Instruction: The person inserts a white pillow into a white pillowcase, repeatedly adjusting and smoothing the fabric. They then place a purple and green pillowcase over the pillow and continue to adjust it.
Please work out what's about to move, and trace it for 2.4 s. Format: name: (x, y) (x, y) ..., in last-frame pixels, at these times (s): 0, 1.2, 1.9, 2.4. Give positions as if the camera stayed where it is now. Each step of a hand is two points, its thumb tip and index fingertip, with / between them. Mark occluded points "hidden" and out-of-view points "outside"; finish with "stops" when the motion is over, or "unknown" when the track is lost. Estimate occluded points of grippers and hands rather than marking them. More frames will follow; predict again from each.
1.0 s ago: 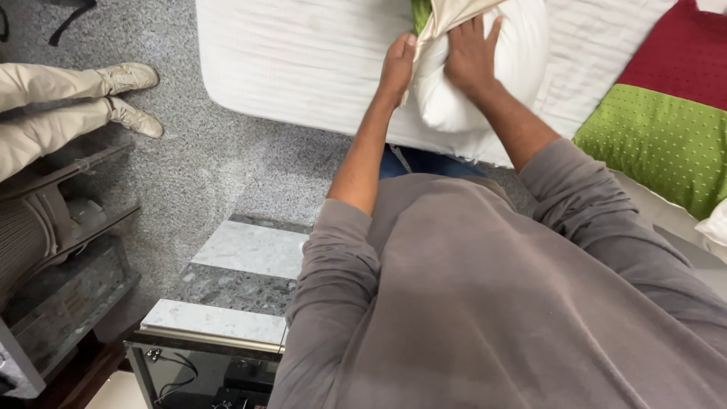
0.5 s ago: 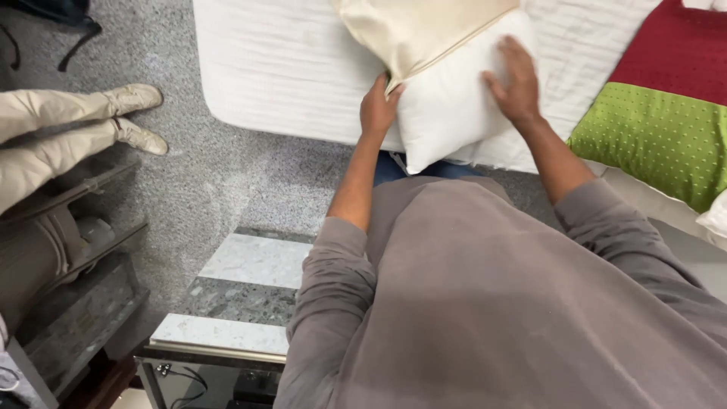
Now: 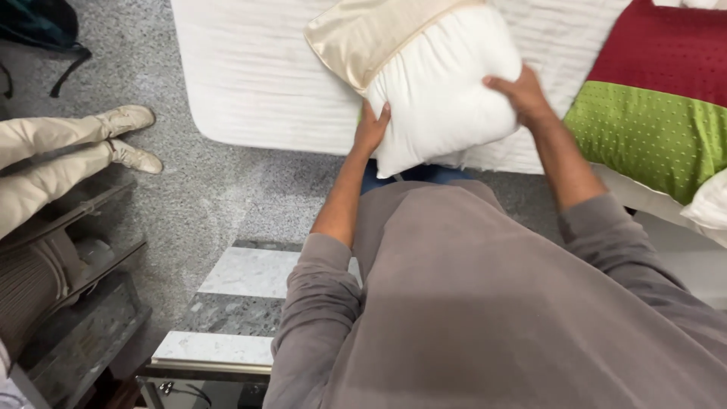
white pillow: (443, 89) (425, 91) (441, 102) (411, 145)
cream, purple and green pillowcase: (366, 34) (345, 34) (376, 39) (374, 70)
left hand: (390, 106)/(368, 92) (377, 46)/(374, 38) (404, 81)/(394, 78) (344, 120)/(348, 117)
right hand: (483, 83)/(496, 60) (403, 77)/(407, 30) (404, 79)/(398, 57) (450, 81)/(467, 51)

